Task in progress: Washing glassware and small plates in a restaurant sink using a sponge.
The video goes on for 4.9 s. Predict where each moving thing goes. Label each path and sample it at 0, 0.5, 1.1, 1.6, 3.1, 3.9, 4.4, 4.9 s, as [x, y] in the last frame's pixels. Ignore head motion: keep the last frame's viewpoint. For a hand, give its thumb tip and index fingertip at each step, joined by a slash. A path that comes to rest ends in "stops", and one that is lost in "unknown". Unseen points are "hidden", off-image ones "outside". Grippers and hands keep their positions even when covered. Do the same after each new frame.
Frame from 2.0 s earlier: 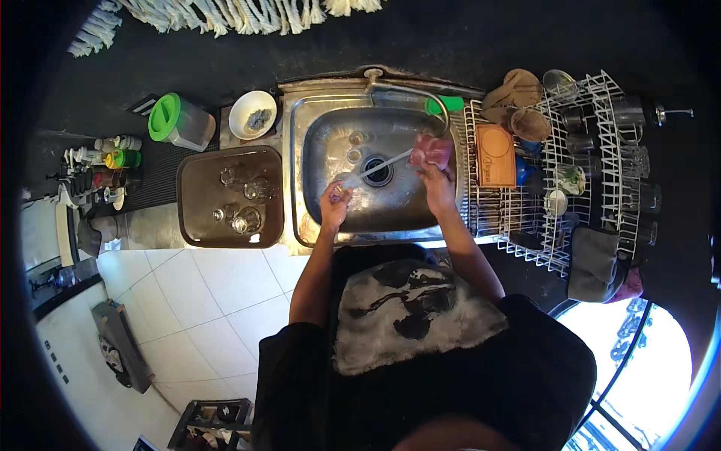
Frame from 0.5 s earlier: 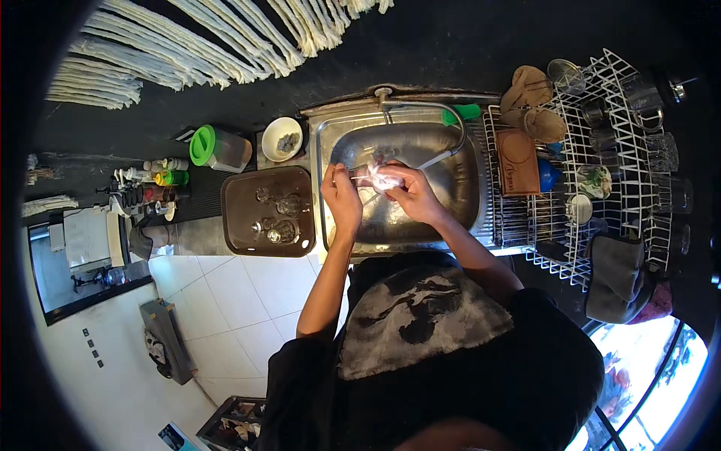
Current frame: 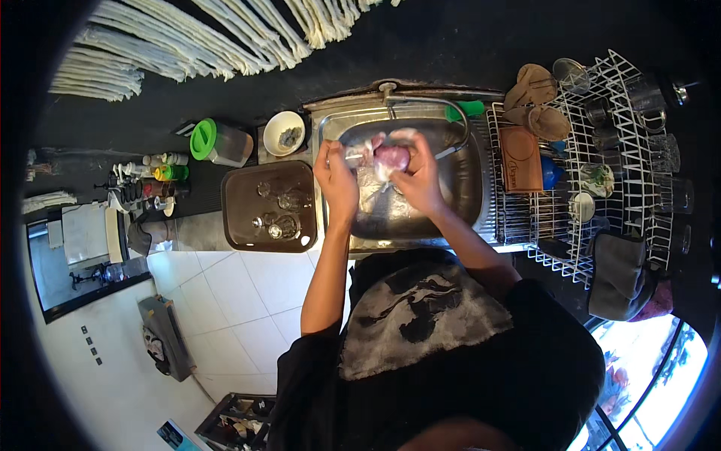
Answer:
pink sponge: [390, 158] [373, 165] [390, 153] [381, 153] [284, 123] stops
clear shot glass: [355, 156] [356, 161] [346, 152] [378, 161] [402, 191] [405, 185] [399, 192] [389, 188]
left hand: [338, 146]/[346, 160] [335, 144]/[349, 157] [329, 154]/[339, 156] [376, 175]/[368, 167] [401, 194]/[402, 182] [396, 195]/[398, 182] [393, 199]/[392, 186] [390, 190]/[384, 179]
right hand: [387, 177]/[377, 155] [386, 177]/[379, 166] [401, 152]/[399, 147] [367, 159]/[375, 149] [407, 185]/[412, 165] [417, 190]/[423, 162] [398, 194]/[401, 184] [407, 185]/[403, 181]

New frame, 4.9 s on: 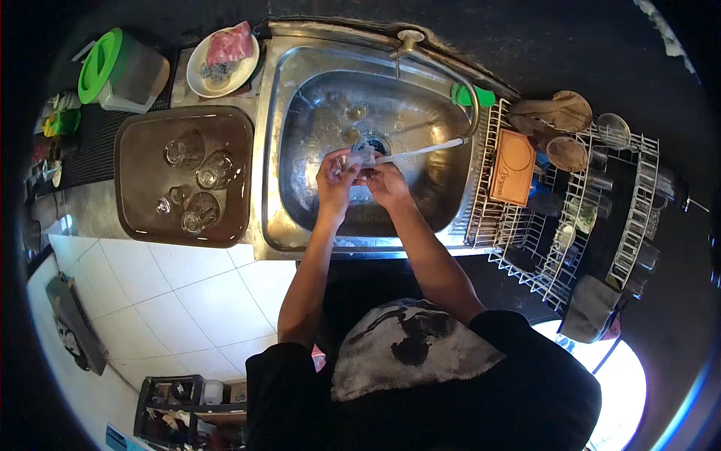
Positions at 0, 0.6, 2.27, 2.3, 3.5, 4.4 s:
pink sponge: [230, 44] [230, 44] [230, 44] [230, 44] [233, 40] [316, 63]
clear shot glass: [354, 161] [353, 177] [145, 200] stops
clear shot glass: [350, 134] [350, 134] [365, 166] [363, 166] [328, 201] [318, 201]
left hand: [360, 167]/[354, 150] [365, 184]/[354, 168] [140, 198]/[136, 209] [132, 203]/[131, 212] [348, 202]/[329, 199] [314, 188]/[319, 198]
right hand: [374, 160]/[369, 153] [370, 169]/[373, 161] [355, 164]/[355, 172] [355, 165]/[355, 173] [246, 66]/[229, 45] [331, 53]/[322, 44]

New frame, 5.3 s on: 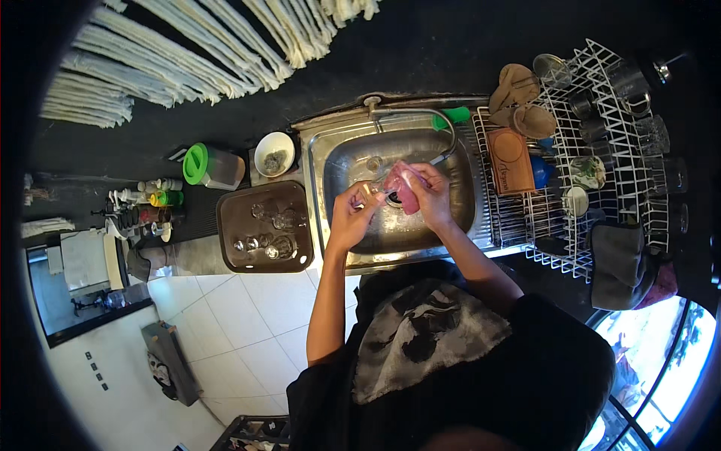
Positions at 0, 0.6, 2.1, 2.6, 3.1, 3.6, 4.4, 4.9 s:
pink sponge: [406, 185] [400, 210] [301, 158] [272, 151] stops
clear shot glass: [370, 194] [384, 203] [362, 220] [382, 207] [398, 201] [401, 194] [399, 197] [400, 189]
left hand: [382, 196]/[380, 192] [387, 189]/[390, 203] [350, 221]/[356, 218] [380, 205]/[375, 200] [392, 201]/[390, 193] [390, 194]/[393, 191] [394, 198]/[390, 193] [388, 182]/[392, 188]
right hand: [412, 173]/[410, 168] [407, 217]/[399, 212] [306, 162]/[303, 152] [385, 193]/[384, 191] [402, 191]/[401, 183] [424, 182]/[422, 184] [409, 179]/[401, 185] [417, 180]/[415, 183]

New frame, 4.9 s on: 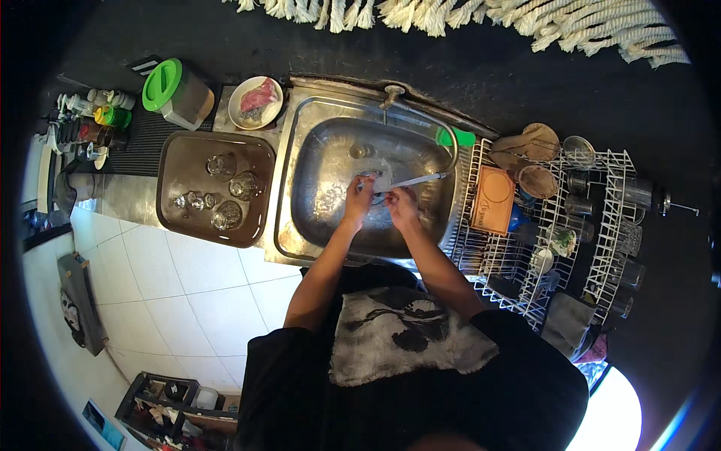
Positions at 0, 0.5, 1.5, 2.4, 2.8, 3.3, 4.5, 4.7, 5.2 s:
clear shot glass: [375, 184] [374, 196] [291, 211] [175, 176] stops
clear shot glass: [359, 150] [359, 150] hidden [357, 195] [345, 193] [351, 191] [367, 206] [367, 206] [363, 193]
left hand: [370, 176]/[371, 182] [372, 185]/[374, 181] [299, 210]/[285, 202] [184, 172]/[173, 171] [228, 172]/[230, 172] [358, 186]/[349, 193] [363, 203]/[359, 213] [368, 203]/[366, 205] [367, 189]/[370, 187]
right hand: [396, 181]/[393, 182] [390, 187]/[389, 183] [343, 171]/[343, 151] [352, 194]/[356, 189] [348, 202]/[351, 202] [365, 198]/[358, 194] [378, 200]/[375, 197] [373, 201]/[379, 196] [374, 190]/[383, 177]

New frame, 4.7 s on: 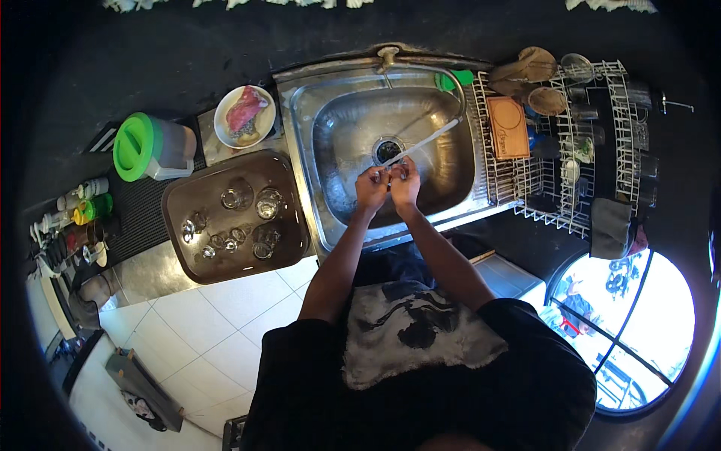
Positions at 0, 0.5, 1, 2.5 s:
pink sponge: [246, 109] [246, 109] [246, 109] [444, 112]
clear shot glass: [388, 174] [380, 163] hidden [406, 116]
left hand: [389, 170]/[388, 173] [384, 158]/[384, 154] [397, 178]/[389, 170] [407, 119]/[396, 107]
right hand: [391, 167]/[395, 160] [391, 156]/[393, 141] [305, 126]/[295, 110] [443, 116]/[438, 93]

